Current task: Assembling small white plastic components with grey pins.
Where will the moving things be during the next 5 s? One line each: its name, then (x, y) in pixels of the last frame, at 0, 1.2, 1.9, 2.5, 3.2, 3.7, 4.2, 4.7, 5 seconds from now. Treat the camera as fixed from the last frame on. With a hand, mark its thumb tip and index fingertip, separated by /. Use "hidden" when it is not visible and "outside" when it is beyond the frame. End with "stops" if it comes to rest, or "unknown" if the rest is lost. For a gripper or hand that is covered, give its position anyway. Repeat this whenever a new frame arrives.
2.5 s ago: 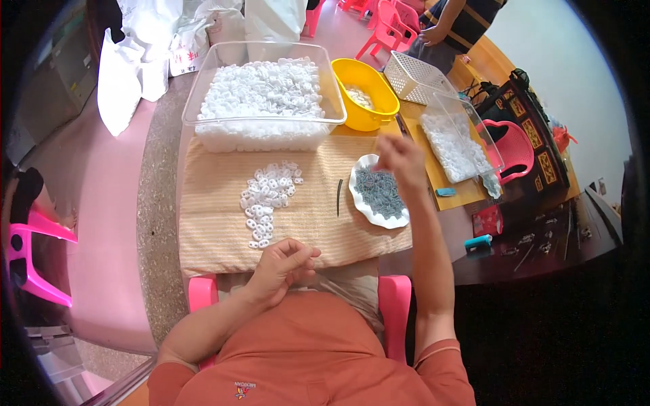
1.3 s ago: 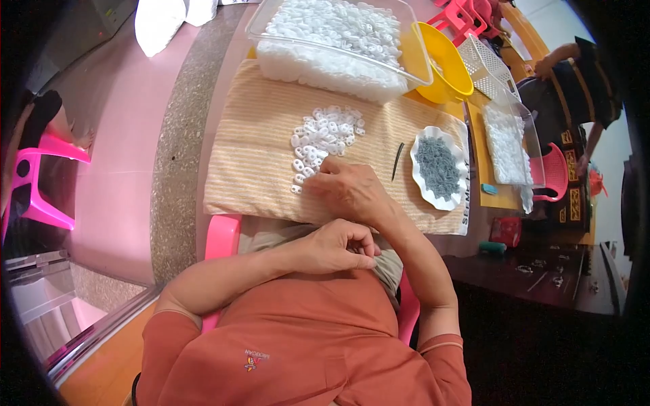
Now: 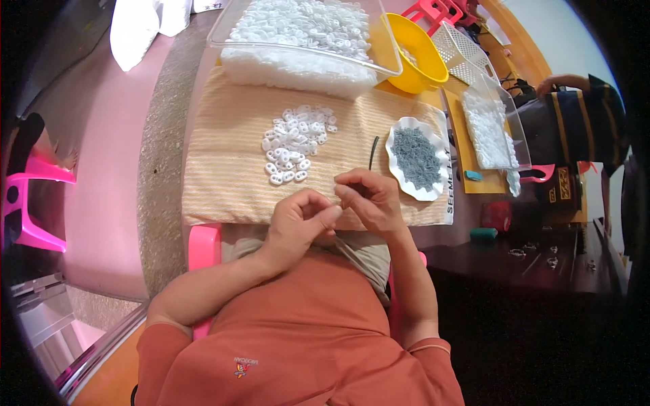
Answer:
right hand: (339, 190)/(336, 185) (404, 183)/(411, 172) (393, 181)/(403, 170) (394, 178)/(399, 171) (392, 176)/(396, 174) (355, 200)/(352, 194) (348, 209)/(343, 204) stops

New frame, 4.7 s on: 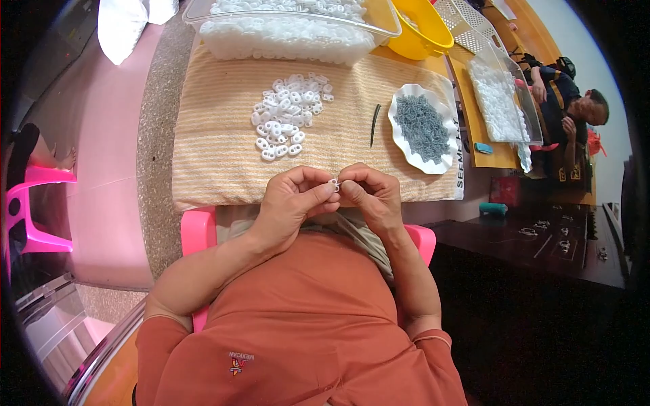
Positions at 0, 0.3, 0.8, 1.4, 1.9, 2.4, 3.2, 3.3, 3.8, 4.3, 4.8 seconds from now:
thin grey pin: (338, 186) (338, 186) hidden hidden hidden (341, 181) (349, 193) (350, 193) (346, 190) (345, 188) (343, 186)
white oval two-hole plastic shell: (295, 149) (295, 149) (295, 149) (295, 149) (295, 149) (295, 149) hidden hidden hidden (325, 151) hidden
left hand: (328, 185)/(330, 179) (328, 184)/(331, 179) (328, 186)/(330, 182) (329, 186)/(330, 180) (330, 189)/(332, 183) (327, 185)/(329, 177) (335, 200)/(337, 191) (335, 199)/(337, 191) (331, 194)/(333, 187) unknown
right hand: (345, 185)/(340, 181) (344, 185)/(339, 182) (341, 188)/(337, 187) (343, 184)/(338, 185) (342, 186)/(337, 187) (353, 178)/(344, 176) (318, 173)/(309, 160) (321, 176)/(311, 161) (331, 160)/(329, 151) (330, 157)/(328, 147) (340, 164)/(336, 154)

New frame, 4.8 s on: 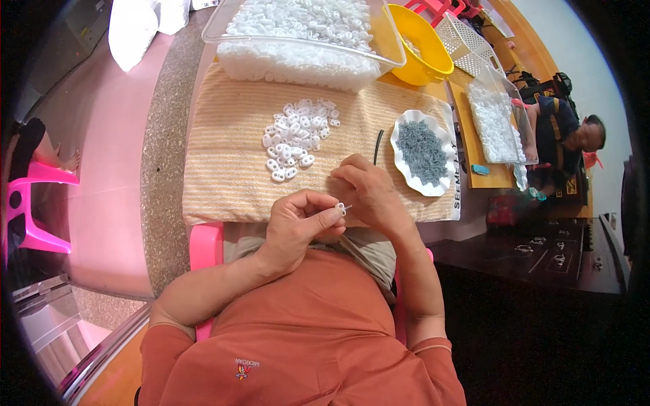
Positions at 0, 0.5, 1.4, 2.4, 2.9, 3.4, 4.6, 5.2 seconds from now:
thin grey pin: (348, 207) (345, 202) (340, 196) (339, 198) (341, 200) hidden hidden hidden
left hand: (334, 210)/(336, 204) (332, 207)/(331, 199) (326, 201)/(327, 194) (329, 201)/(330, 197) (330, 202)/(331, 198) unknown
right hand: (345, 186)/(341, 176) (347, 183)/(341, 174) (350, 189)/(343, 173) (352, 205)/(343, 189) (353, 206)/(343, 189) (354, 206)/(345, 189) (352, 209)/(341, 192) (348, 211)/(338, 194)

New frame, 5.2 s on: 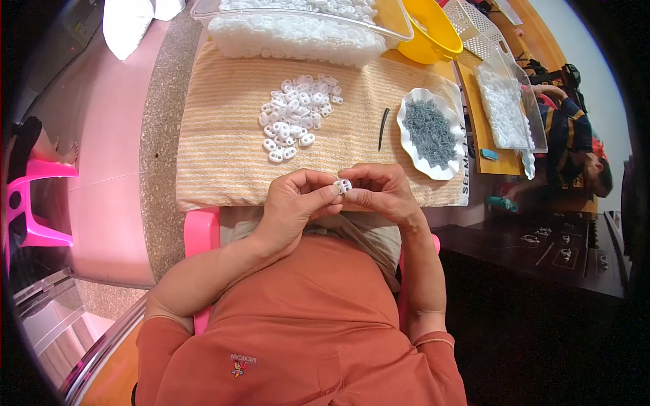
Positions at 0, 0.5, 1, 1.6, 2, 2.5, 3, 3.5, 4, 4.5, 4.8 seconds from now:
right hand: (351, 194)/(340, 176) (350, 195)/(339, 178) (349, 194)/(338, 175) (351, 195)/(341, 180) (347, 203)/(339, 187) (349, 197)/(347, 191) (454, 48)/(454, 47) (331, 135)/(330, 126) (321, 128)/(326, 124) (344, 155)/(342, 149) (343, 184)/(336, 176)

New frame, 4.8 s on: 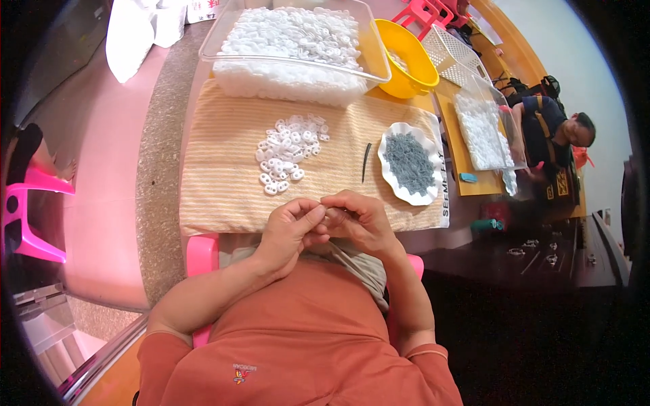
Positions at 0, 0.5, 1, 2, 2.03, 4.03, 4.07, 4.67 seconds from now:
right hand: (330, 213)/(324, 206) (332, 223)/(331, 214) (393, 193)/(400, 185) (395, 198)/(401, 189) (395, 198)/(401, 189) (402, 193)/(405, 190) stops

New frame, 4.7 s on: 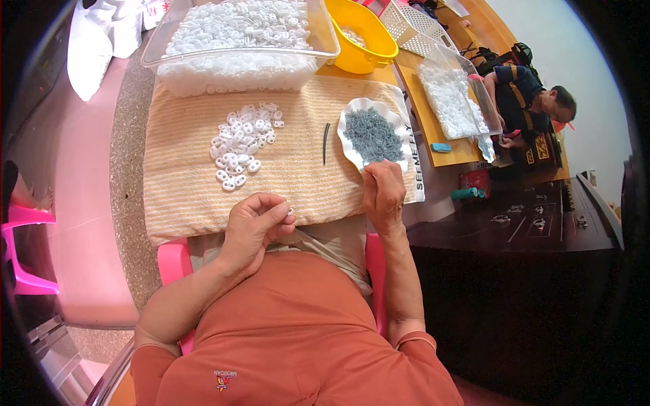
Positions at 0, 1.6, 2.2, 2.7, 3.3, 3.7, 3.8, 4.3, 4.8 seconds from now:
right hand: (367, 172)/(370, 170) (302, 205)/(298, 204) (306, 202)/(300, 203) unknown

